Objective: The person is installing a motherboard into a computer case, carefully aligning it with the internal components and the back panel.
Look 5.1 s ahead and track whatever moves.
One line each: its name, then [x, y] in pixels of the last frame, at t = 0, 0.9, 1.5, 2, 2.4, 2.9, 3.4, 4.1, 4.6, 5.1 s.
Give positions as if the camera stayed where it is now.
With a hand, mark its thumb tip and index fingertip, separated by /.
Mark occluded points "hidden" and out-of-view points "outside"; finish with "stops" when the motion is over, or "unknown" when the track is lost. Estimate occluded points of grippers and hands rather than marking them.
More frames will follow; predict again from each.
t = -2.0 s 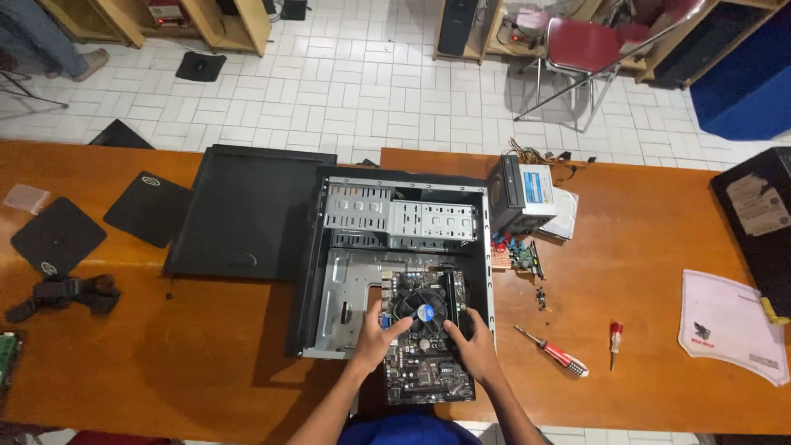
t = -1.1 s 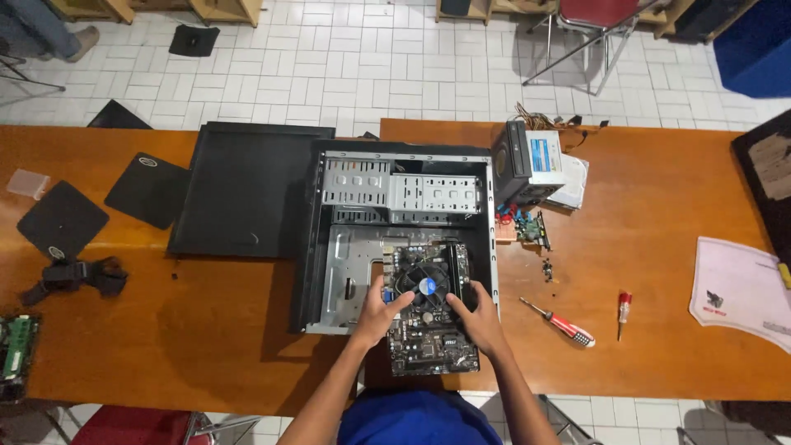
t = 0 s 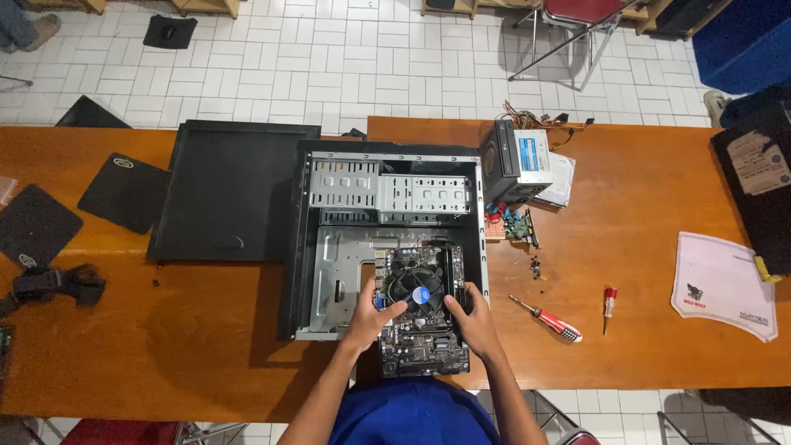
black motherboard with CPU fan: [421, 311] [419, 308] [413, 303] [400, 273] [399, 268] [395, 267] [403, 273] [468, 319] [564, 324] [548, 340]
left hand: [407, 304]/[372, 279] [388, 288]/[372, 276] [374, 269]/[368, 275] [358, 278]/[361, 279] [358, 282]/[355, 283] [365, 285]/[368, 288] [367, 284]/[369, 288] [439, 294]/[438, 297] [400, 357]/[404, 354] [381, 337]/[389, 346]
right hand: [448, 295]/[451, 291] [466, 290]/[453, 288] [469, 288]/[445, 283] [478, 286]/[458, 279] [459, 293]/[452, 287] [424, 282]/[470, 236] [417, 284]/[444, 230] [491, 307]/[496, 285] [594, 336]/[577, 318] [579, 341]/[573, 341]

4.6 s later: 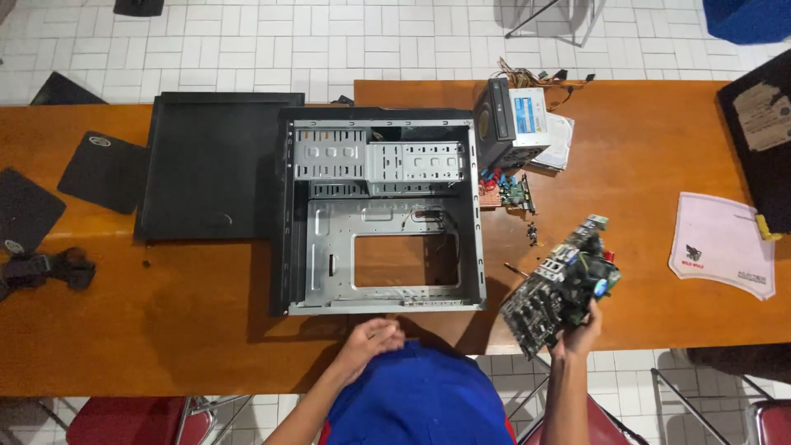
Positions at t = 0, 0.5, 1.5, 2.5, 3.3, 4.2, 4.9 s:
black motherboard with CPU fan: [560, 288] [544, 304] [548, 326] [535, 326] [526, 316] [530, 319] [528, 312]
left hand: [395, 329]/[400, 325] [375, 310]/[384, 318] [408, 318]/[412, 308] [328, 311]/[348, 301] [322, 313]/[346, 308] [319, 312]/[341, 309] [344, 324]/[333, 292]
right hand: [590, 299]/[573, 282] [575, 304]/[570, 304] [578, 326]/[578, 332] [563, 321]/[560, 319] [539, 298]/[552, 282] [545, 302]/[556, 291] [376, 329]/[370, 279]

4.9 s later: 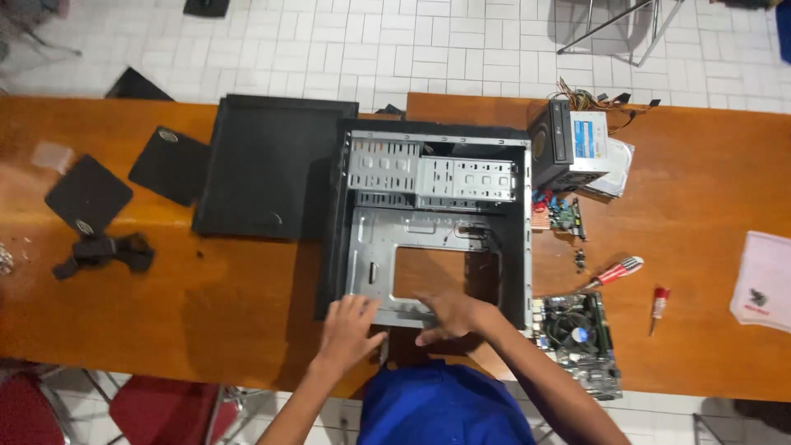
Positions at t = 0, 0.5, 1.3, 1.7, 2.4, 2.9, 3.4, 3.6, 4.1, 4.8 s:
left hand: [384, 334]/[377, 301] [381, 338]/[375, 329] [383, 334]/[379, 329] [383, 326]/[385, 325] [377, 332]/[369, 324] [386, 336]/[377, 331] [381, 335]/[375, 330] [380, 336]/[373, 331] [388, 332]/[398, 314] [389, 334]/[401, 303]
right hand: [418, 345]/[414, 292] [414, 342]/[416, 329] [401, 317]/[413, 309] [375, 283]/[385, 302] [372, 277]/[375, 297] [367, 278]/[373, 303] [376, 284]/[380, 293] [383, 286]/[392, 296] [408, 294]/[408, 295] [419, 289]/[434, 307]

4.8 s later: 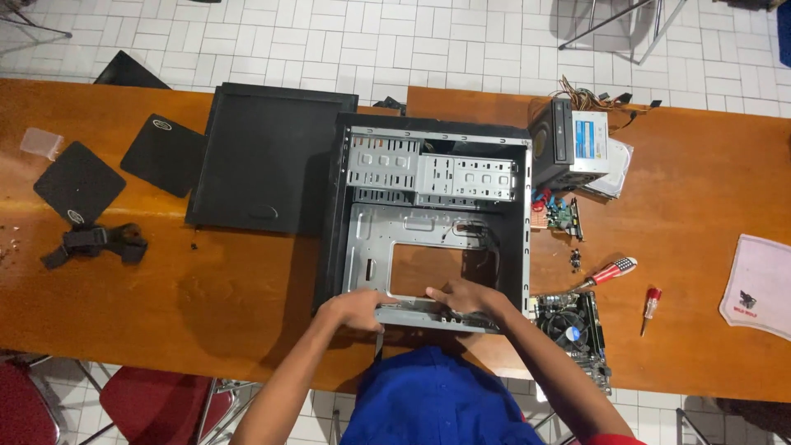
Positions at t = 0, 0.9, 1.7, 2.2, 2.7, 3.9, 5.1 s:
right hand: [418, 287]/[432, 304] [427, 299]/[434, 312] [433, 313]/[432, 308] [400, 308]/[399, 303] [396, 305]/[397, 301] [399, 307]/[396, 302] [413, 336]/[402, 312]

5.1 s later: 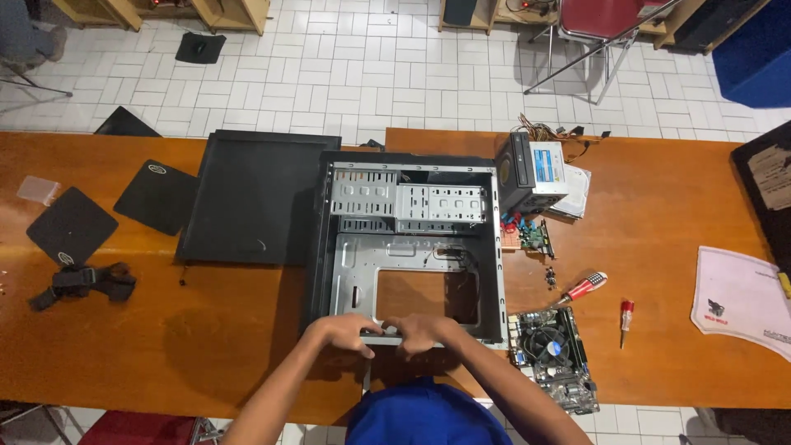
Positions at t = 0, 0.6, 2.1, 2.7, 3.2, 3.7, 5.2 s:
bundle of thin case wires: [457, 255] [457, 255] [457, 255] [457, 255] [457, 255] [460, 260] [457, 275]
left hand: [377, 355]/[383, 332] [378, 356]/[383, 332] [396, 333]/[393, 340] [396, 336]/[392, 338] [441, 262]/[436, 240] [455, 266]/[459, 271] [469, 290]/[465, 291]
right hand: [398, 353]/[387, 332] [399, 355]/[392, 331] [416, 350]/[413, 331] [415, 348]/[414, 334] [443, 332]/[447, 316] [468, 323]/[467, 324] [489, 294]/[489, 288]

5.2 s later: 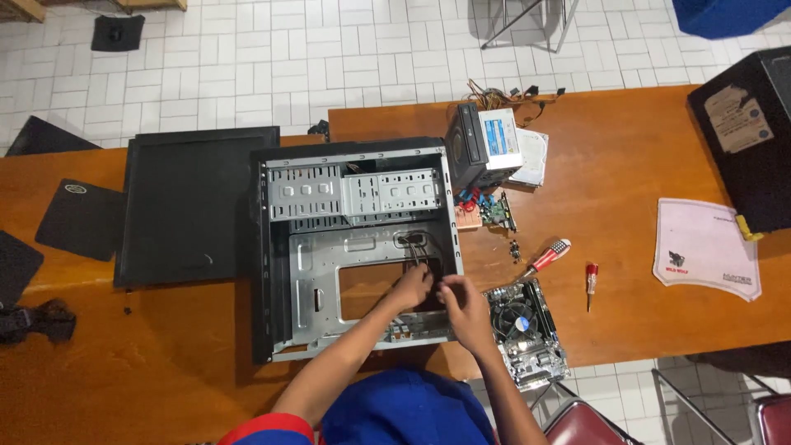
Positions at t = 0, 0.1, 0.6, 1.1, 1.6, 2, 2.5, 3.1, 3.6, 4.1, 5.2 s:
bundle of thin case wires: [419, 261] [417, 258] [415, 257] [405, 248] [412, 234] [418, 230] [420, 229] [436, 238] [431, 225] [415, 228] [411, 225]
left hand: [432, 275]/[429, 276] [442, 287]/[437, 283] [434, 301]/[424, 306] [400, 251]/[399, 227] [410, 233]/[418, 228] [410, 230]/[421, 225] [419, 229]/[423, 235] [434, 241]/[445, 219] [431, 221]/[442, 211] [414, 216]/[412, 212] [402, 210]/[402, 205]
right hand: [445, 287]/[445, 279] [424, 272]/[427, 260] [413, 251]/[418, 239] [413, 239]/[414, 239] [422, 234]/[421, 232] [428, 230]/[427, 225] [458, 244]/[466, 232] [457, 243]/[461, 233] [457, 244]/[459, 236] [461, 242]/[460, 236] [463, 235]/[460, 230]

